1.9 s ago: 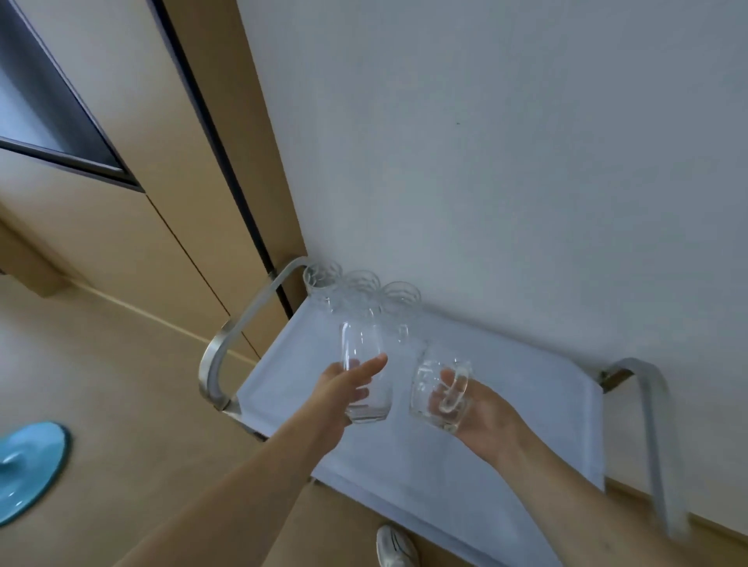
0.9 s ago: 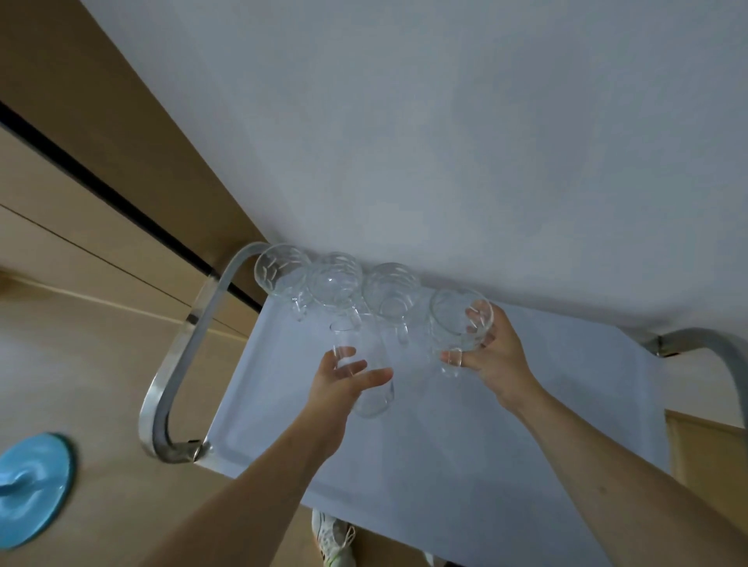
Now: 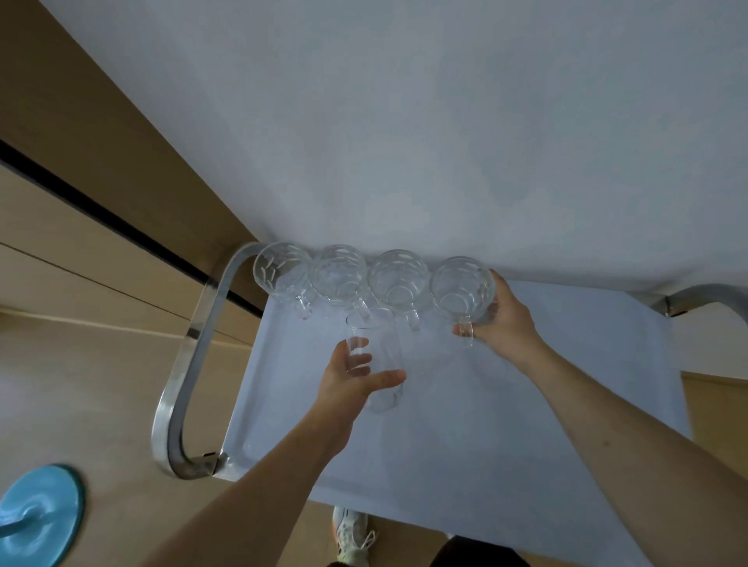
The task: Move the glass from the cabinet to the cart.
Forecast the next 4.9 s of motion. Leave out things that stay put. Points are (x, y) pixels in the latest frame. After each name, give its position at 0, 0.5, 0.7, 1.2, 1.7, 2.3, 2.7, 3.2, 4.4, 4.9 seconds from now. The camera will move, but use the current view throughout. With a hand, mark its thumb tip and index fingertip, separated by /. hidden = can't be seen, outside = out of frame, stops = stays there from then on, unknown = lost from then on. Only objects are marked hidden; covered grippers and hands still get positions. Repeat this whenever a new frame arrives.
tall clear glass tumbler: (375, 357) (321, 407) (291, 446) outside outside outside outside (397, 558) (487, 521) (486, 464)
left hand: (406, 377)/(373, 341) (375, 412)/(347, 359) (358, 442)/(334, 385) (344, 526)/(321, 459) outside outside outside/(388, 517) (418, 516)/(399, 455) (464, 452)/(459, 411) (446, 428)/(441, 400)
right hand: (452, 331)/(476, 271) (459, 391)/(488, 359) (425, 442)/(461, 400) (406, 543)/(436, 484) outside outside (440, 557)/(458, 514) (450, 490)/(467, 458) (476, 470)/(510, 442) (477, 423)/(509, 396)

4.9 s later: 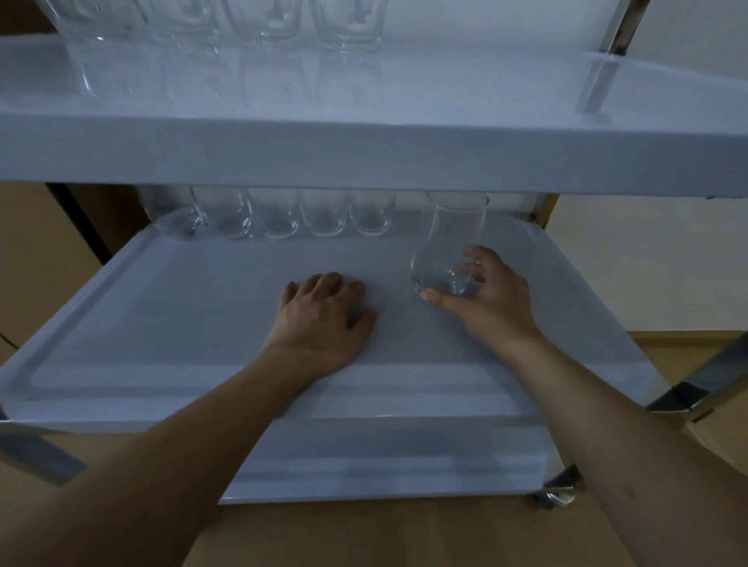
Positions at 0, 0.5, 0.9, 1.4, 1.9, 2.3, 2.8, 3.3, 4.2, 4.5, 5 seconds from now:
tall clear glass tumbler: (449, 246) (427, 203) (418, 191) (413, 193) (411, 209) (411, 209) hidden hidden hidden hidden hidden
left hand: (371, 308)/(358, 290) (371, 306)/(361, 288) (371, 306)/(359, 296) (370, 305)/(358, 297) (370, 305)/(361, 289) (371, 303)/(359, 283) (380, 393)/(362, 350) unknown
right hand: (423, 292)/(460, 248) (409, 234)/(445, 211) (403, 219)/(445, 193) (400, 223)/(449, 186) (418, 251)/(455, 220) (450, 310)/(478, 276) (446, 415)/(476, 362) unknown

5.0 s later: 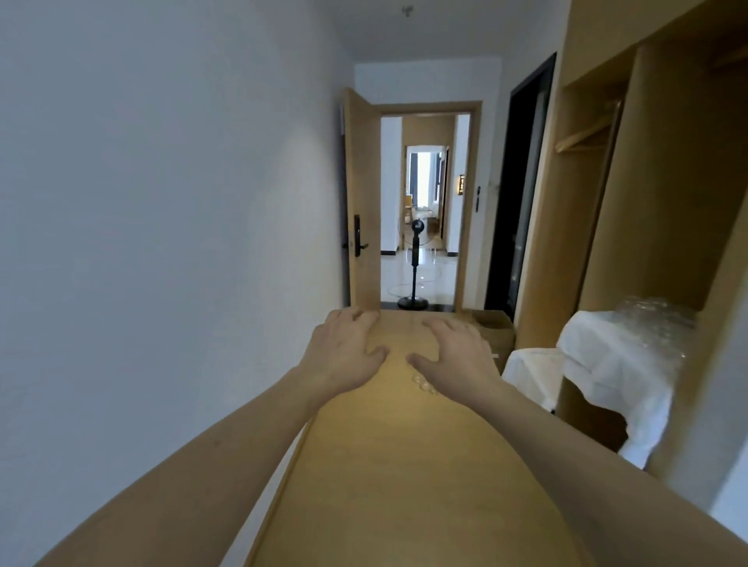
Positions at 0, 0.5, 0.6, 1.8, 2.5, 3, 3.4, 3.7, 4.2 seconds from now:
left hand: (387, 343)/(377, 312) (460, 325)/(451, 299) (472, 321)/(464, 295) (504, 279)/(507, 266) (552, 279)/(558, 268) (591, 280)/(597, 271) (614, 276)/(623, 270) (628, 268)/(638, 263) (647, 275)/(657, 271)
right hand: (407, 351)/(424, 317) (475, 325)/(488, 303) (486, 320)/(498, 297) (510, 284)/(529, 276) (561, 281)/(581, 273) (601, 287)/(620, 281) (622, 283)/(641, 281) (635, 277)/(663, 275) (662, 277)/(688, 275)

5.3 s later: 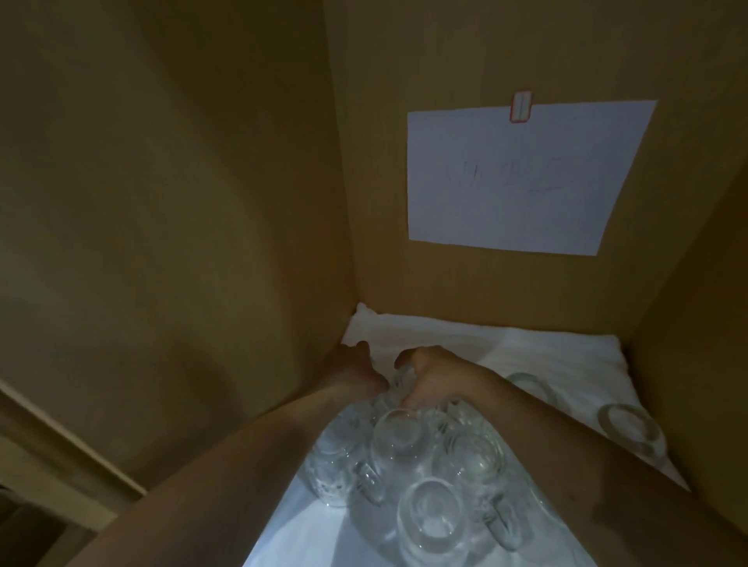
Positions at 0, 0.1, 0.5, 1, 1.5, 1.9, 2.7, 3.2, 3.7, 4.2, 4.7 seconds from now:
clear glass mug with handle: (369, 395) (370, 396) (365, 341) (380, 194) (394, 209) (323, 414) hidden hidden hidden hidden hidden
clear glass mug with red sticker: (409, 386) (410, 386) (428, 360) (523, 247) (627, 259) (683, 480) hidden hidden hidden hidden hidden
left hand: (382, 381)/(369, 358) (383, 384)/(369, 359) (386, 337)/(368, 318) (383, 168)/(339, 171) (395, 183)/(413, 184) (333, 359)/(385, 333) unknown
right hand: (396, 412)/(395, 358) (398, 410)/(395, 358) (406, 383)/(409, 333) (547, 227)/(537, 225) (623, 284)/(618, 243) (675, 493)/(661, 424) unknown

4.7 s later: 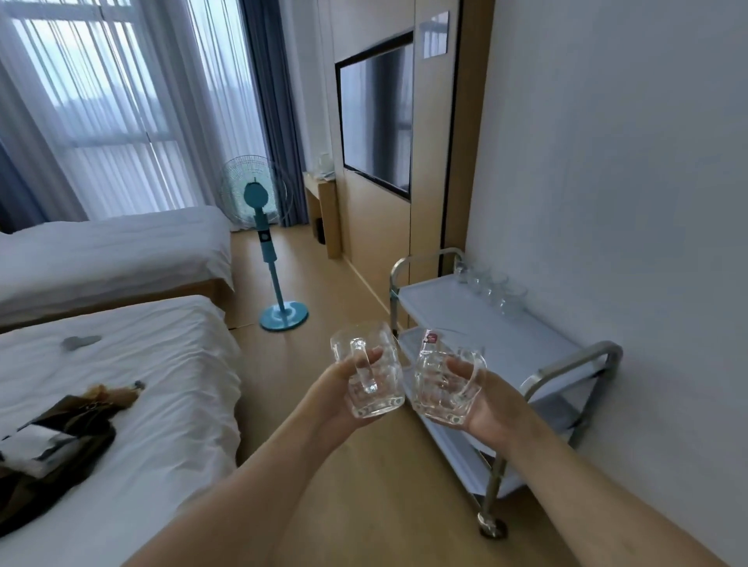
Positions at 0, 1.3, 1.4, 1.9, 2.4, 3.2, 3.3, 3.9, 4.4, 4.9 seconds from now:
clear glass mug with handle: (368, 369) (438, 283) (442, 282) (452, 277) (475, 292) (531, 320) (534, 319) (537, 314) stops
clear glass mug with red sticker: (448, 376) (484, 306) (483, 299) (483, 299) (505, 310) (553, 341) (555, 341) (558, 334) stops
left hand: (385, 361)/(390, 360) (452, 277)/(453, 284) (455, 273)/(457, 286) (460, 268)/(463, 278) (482, 284)/(481, 292) (525, 328)/(533, 309) (530, 328)/(536, 308) (528, 321)/(551, 301) (531, 320)/(544, 298) (531, 323)/(542, 298)
right hand: (442, 368)/(425, 356) (480, 294)/(479, 298) (479, 288)/(478, 292) (480, 285)/(482, 291) (503, 298)/(505, 301) (534, 333)/(552, 334) (536, 332)/(550, 334) (535, 327)/(563, 329) (536, 325)/(570, 322) (541, 336)/(569, 321)

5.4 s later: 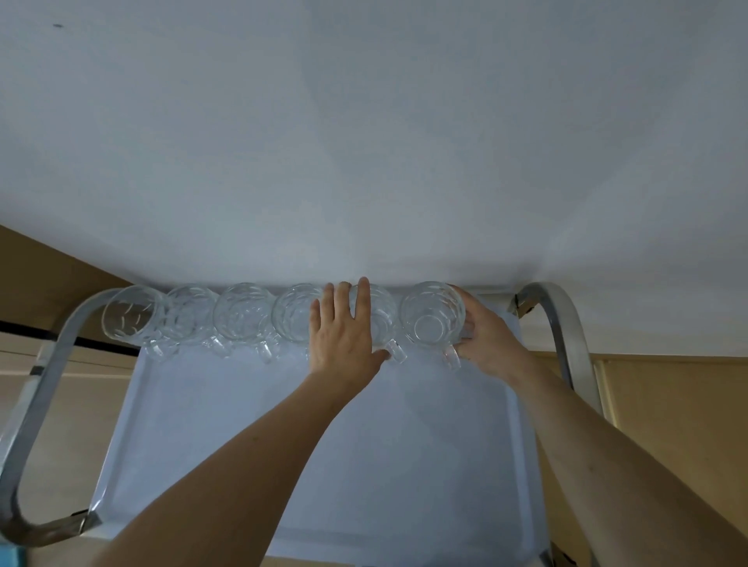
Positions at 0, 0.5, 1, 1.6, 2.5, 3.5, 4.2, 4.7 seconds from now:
left hand: (392, 344)/(357, 275) (382, 325)/(358, 256) (406, 367)/(382, 241) unknown
right hand: (443, 358)/(440, 293) (448, 330)/(467, 282) (424, 440)/(509, 318) unknown

